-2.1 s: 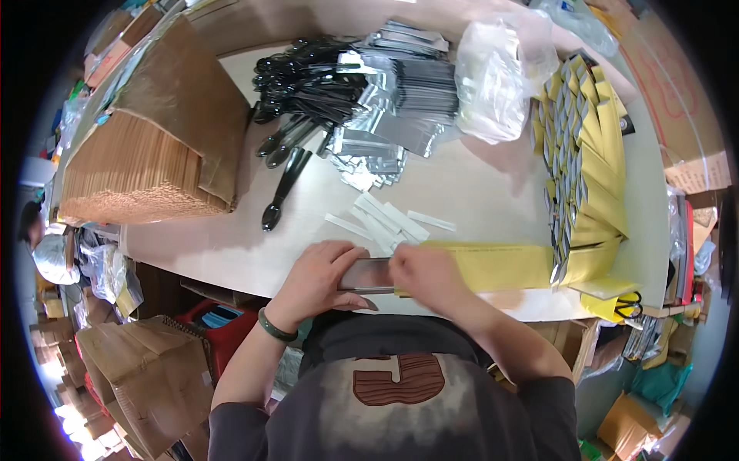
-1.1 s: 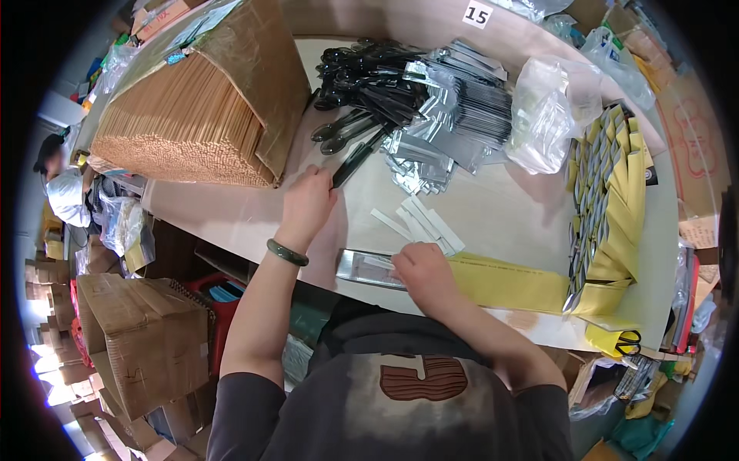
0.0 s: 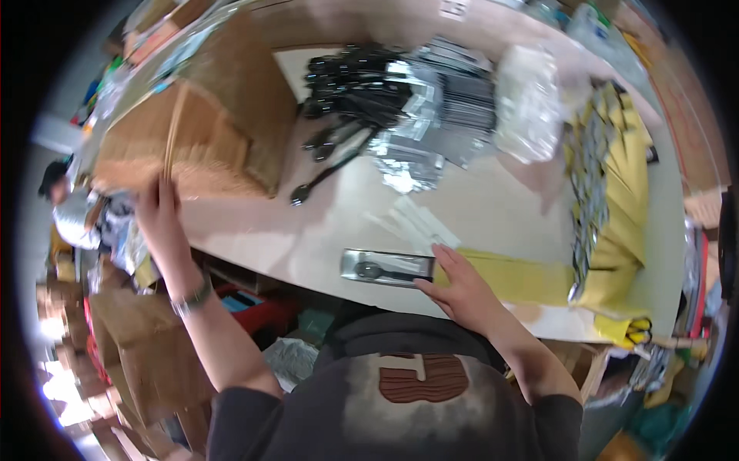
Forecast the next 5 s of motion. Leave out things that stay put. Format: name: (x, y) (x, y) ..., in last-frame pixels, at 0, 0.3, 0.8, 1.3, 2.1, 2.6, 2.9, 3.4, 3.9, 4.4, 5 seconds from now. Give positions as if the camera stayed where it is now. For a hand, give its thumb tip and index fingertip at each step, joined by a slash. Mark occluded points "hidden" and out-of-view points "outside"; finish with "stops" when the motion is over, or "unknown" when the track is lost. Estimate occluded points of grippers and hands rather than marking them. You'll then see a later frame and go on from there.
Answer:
long metal loading tray: (390, 267) (388, 273) (373, 260) (408, 244) (389, 266) (392, 260) (395, 275) (382, 273) stops
yellow paper sleeve: (506, 278) (508, 281) (485, 291) hidden hidden hidden hidden hidden hidden hidden hidden
yellow paper sleeve: hidden hidden (516, 277) (516, 277) (516, 277) (519, 282) (514, 284) (492, 285) (492, 285) (492, 285) (505, 285)
black plastic spoon: (329, 173) (329, 173) (329, 173) (329, 173) (329, 173) (329, 173) (329, 173) (329, 173) (334, 162) (325, 200) (325, 200)
black plastic spoon: hidden hidden hidden hidden hidden hidden hidden hidden hidden (300, 190) (370, 271)
pair of wooden chopsticks: (173, 136) (363, 267) hidden hidden hidden hidden hidden hidden hidden hidden hidden
small silver foil packet: hidden hidden hidden hidden hidden hidden hidden hidden (446, 147) (441, 147) (405, 221)
white wrapped toothpick: hidden hidden hidden hidden hidden hidden hidden (412, 211) (436, 183) (431, 191) (431, 191)
left hand: (165, 185)/(171, 184) (307, 272)/(310, 268) (409, 296)/(404, 262) (391, 300)/(397, 272) (376, 289)/(382, 251) (377, 283)/(376, 243) (377, 295)/(382, 255) (366, 251)/(369, 222) (324, 196)/(323, 180) (291, 219)/(294, 208) (340, 246)/(343, 239)
right hand: (431, 298)/(414, 285) (439, 296)/(416, 286) (422, 301)/(418, 274) (510, 277)/(518, 257) (415, 280)/(427, 277) (455, 283)/(470, 278) (451, 279)/(459, 281) (414, 216)/(422, 215) (453, 150)/(454, 149) (456, 163)/(454, 160) (420, 297)/(402, 280)

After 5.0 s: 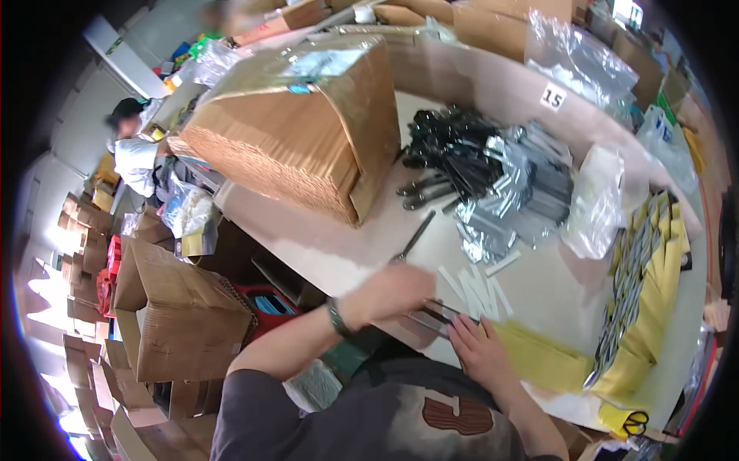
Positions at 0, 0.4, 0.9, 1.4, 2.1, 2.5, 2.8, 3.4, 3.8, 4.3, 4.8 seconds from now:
long metal loading tray: (432, 316) (430, 312) (437, 319) (433, 297) (509, 372) (450, 321) (447, 327) (436, 317) (436, 317) (430, 321) (441, 314)
yellow paper sleeve: (536, 356) (533, 353) (532, 355) (517, 362) hidden hidden hidden hidden hidden hidden hidden
yellow paper sleeve: hidden hidden hidden (559, 352) (556, 355) (551, 356) (531, 351) (531, 351) (531, 351) (535, 348) (539, 355)
black plastic spoon: (413, 240) (413, 240) (413, 240) (413, 240) (413, 240) (413, 240) (413, 240) (420, 244) (399, 262) (425, 324) (443, 321)
pair of wooden chopsticks: hidden (310, 141) (420, 317) hidden hidden hidden hidden hidden hidden hidden hidden
small silver foil packet: (471, 279) (440, 311) (440, 311) hidden hidden hidden hidden hidden hidden hidden hidden
small silver foil packet: hidden hidden hidden hidden hidden hidden hidden (509, 233) (511, 226) (449, 317) (449, 317)
left hand: (411, 284)/(417, 279) (305, 131)/(304, 129) (368, 292)/(372, 290) (451, 330)/(451, 302) (478, 386)/(498, 361) (434, 339)/(442, 304) (442, 346)/(462, 307) (419, 252)/(411, 243) (398, 251)/(397, 244) (408, 312)/(410, 307) (324, 147)/(313, 142)
right hand: (460, 349)/(450, 330) (455, 349)/(451, 330) (470, 361)/(456, 341) (462, 353)/(472, 329) (485, 364)/(499, 334) (489, 333)/(497, 341) (475, 289)/(477, 286) (509, 241)/(511, 239) (518, 243)/(519, 243) (461, 344)/(470, 323) (455, 353)/(452, 330)

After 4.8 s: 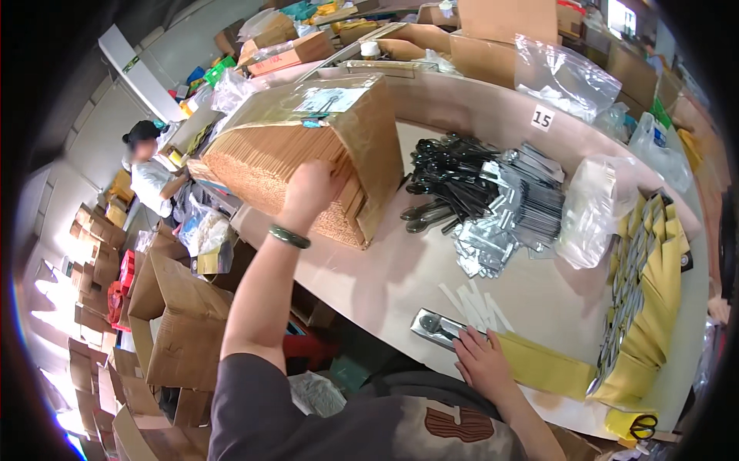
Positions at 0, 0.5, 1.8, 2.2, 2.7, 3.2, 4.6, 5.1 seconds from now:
long metal loading tray: (446, 331) (445, 335) (510, 380) (513, 307) (454, 332) (438, 330) (403, 317) (428, 312)
yellow paper sleeve: hidden hidden (556, 366) (550, 368) (539, 359) (526, 360) (514, 348) (532, 350)
pair of wooden chopsticks: (339, 167) (353, 250) hidden hidden hidden hidden hidden hidden
left hand: (337, 175)/(328, 170) (337, 273)/(340, 276) (476, 393)/(499, 372) (497, 328)/(494, 310) (449, 337)/(469, 304) (429, 216)/(447, 201) (329, 219)/(337, 212) (281, 146)/(283, 133)
right hand: (458, 366)/(455, 344) (471, 363)/(463, 347) (496, 378)/(508, 353) (493, 342)/(501, 351) (483, 323)/(487, 324) (526, 307)/(529, 305) (434, 345)/(428, 327) (448, 338)/(458, 316)

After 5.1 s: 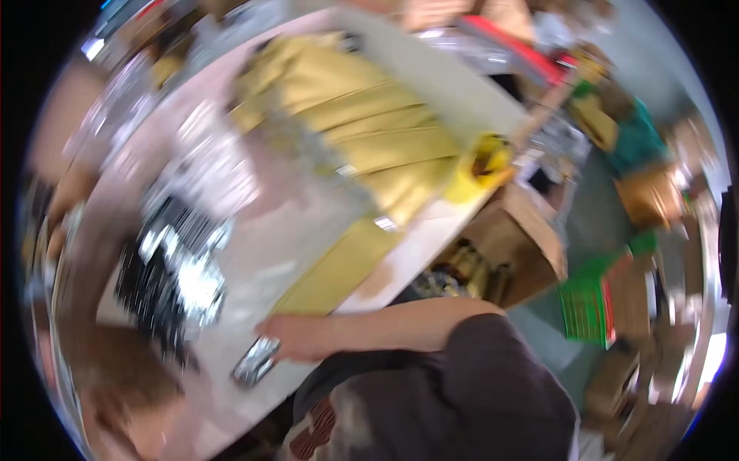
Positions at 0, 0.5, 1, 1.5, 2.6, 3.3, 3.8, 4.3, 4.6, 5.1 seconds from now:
long metal loading tray: (256, 360) (277, 350) (258, 344) (299, 312) (293, 350) (293, 350) (285, 351) (254, 368) (283, 354) (277, 351)
yellow paper sleeve: (331, 274) (340, 278) (343, 292) hidden hidden hidden hidden hidden hidden hidden
yellow paper sleeve: hidden hidden (332, 289) (332, 289) (332, 289) (332, 289) (350, 278) (325, 276) (345, 278) (342, 303)
black plastic spoon: hidden (188, 343) (188, 343) (188, 343) (188, 343) (209, 324) (272, 360) (272, 360) (272, 360) hidden
pair of wooden chopsticks: hidden hidden hidden hidden hidden hidden hidden hidden (159, 408) (262, 350)
small silver foil packet: hidden hidden hidden hidden (226, 302) (268, 366) (271, 360) (273, 355) (274, 351) hidden
left hand: (103, 409)/(93, 403) (239, 390)/(236, 385) (293, 356)/(258, 334) (306, 361)/(286, 336) (224, 376)/(206, 367) (212, 347)/(203, 337) (227, 391)/(227, 380) unknown
right hand: (280, 360)/(265, 339) (310, 339)/(286, 347) (304, 346)/(275, 338) (347, 271)/(327, 258) (247, 309)/(243, 302) (277, 352)/(264, 348) (297, 356)/(279, 352) (281, 369)/(276, 360) (309, 352)/(292, 352) (309, 358)/(283, 348)

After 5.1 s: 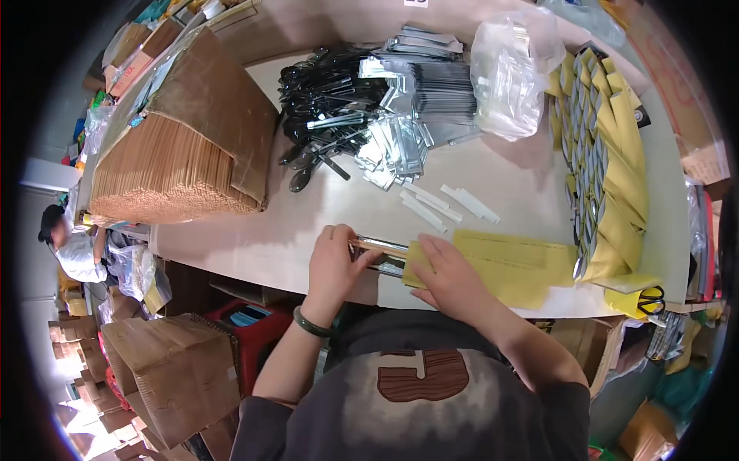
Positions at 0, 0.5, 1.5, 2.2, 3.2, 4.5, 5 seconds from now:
long metal loading tray: (381, 256) (385, 263) (397, 273) (386, 271) (373, 269) (397, 256) (475, 271)
yellow paper sleeve: (520, 247) (520, 247) (505, 261) (503, 266) (506, 264) (503, 287) hidden
black plastic spoon: hidden hidden (310, 166) (316, 157) (372, 270) hidden hidden
left hand: (371, 256)/(360, 245) (381, 271)/(385, 243) (385, 296)/(390, 249) (320, 173)/(323, 157) (191, 172)/(187, 173) (408, 294)/(404, 241) (439, 306)/(444, 269)
right hand: (419, 292)/(412, 265) (428, 281)/(412, 261) (430, 265)/(440, 265) (406, 165)/(409, 161) (412, 290)/(400, 277) (426, 291)/(419, 267) (487, 292)/(487, 260)

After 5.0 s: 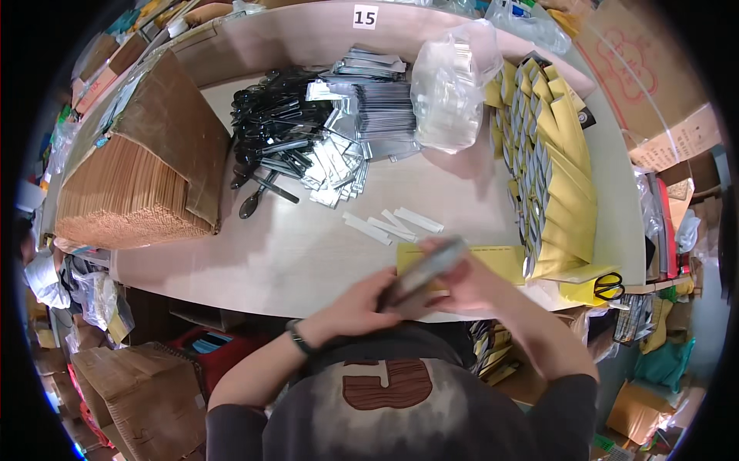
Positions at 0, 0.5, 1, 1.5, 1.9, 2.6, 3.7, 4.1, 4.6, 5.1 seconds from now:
long metal loading tray: (418, 277) (352, 282) (328, 282) (328, 282) (328, 282) (328, 282) (326, 284) (340, 279) stops
yellow paper sleeve: (482, 260) (467, 263) (444, 272) (444, 272) (444, 272) (444, 272) (456, 271) (459, 270) (451, 279) (450, 278)
black plastic spoon: (259, 192) (259, 192) (259, 192) (259, 192) (268, 186) hidden (335, 286) (335, 286) (335, 286) hidden
pair of wooden chopsticks: hidden hidden hidden hidden hidden hidden (151, 176) (119, 194) (344, 276) hidden
bunch of silver foil packets: (336, 168) (336, 168) (336, 168) (377, 182) (378, 179) (366, 187) (380, 185) stops
white wrapped toothpick: hidden (418, 220) (391, 217) (402, 220) (364, 226) hidden hidden hidden hidden hidden
left hand: (389, 315)/(390, 279) (341, 305)/(335, 269) (297, 248)/(293, 225) (361, 204)/(359, 185) (263, 199)/(266, 192) (338, 191)/(334, 182) (149, 181)/(141, 180) (127, 242)/(130, 240) (314, 280)/(303, 274) (339, 289)/(332, 258)
right hand: (436, 298)/(432, 267) (396, 269)/(406, 273) (394, 225)/(396, 219) (412, 230)/(412, 223) (382, 225)/(379, 221) (386, 193)/(389, 190) (372, 297)/(358, 285) (394, 298)/(378, 285) (385, 306)/(364, 287) (384, 298)/(369, 278)

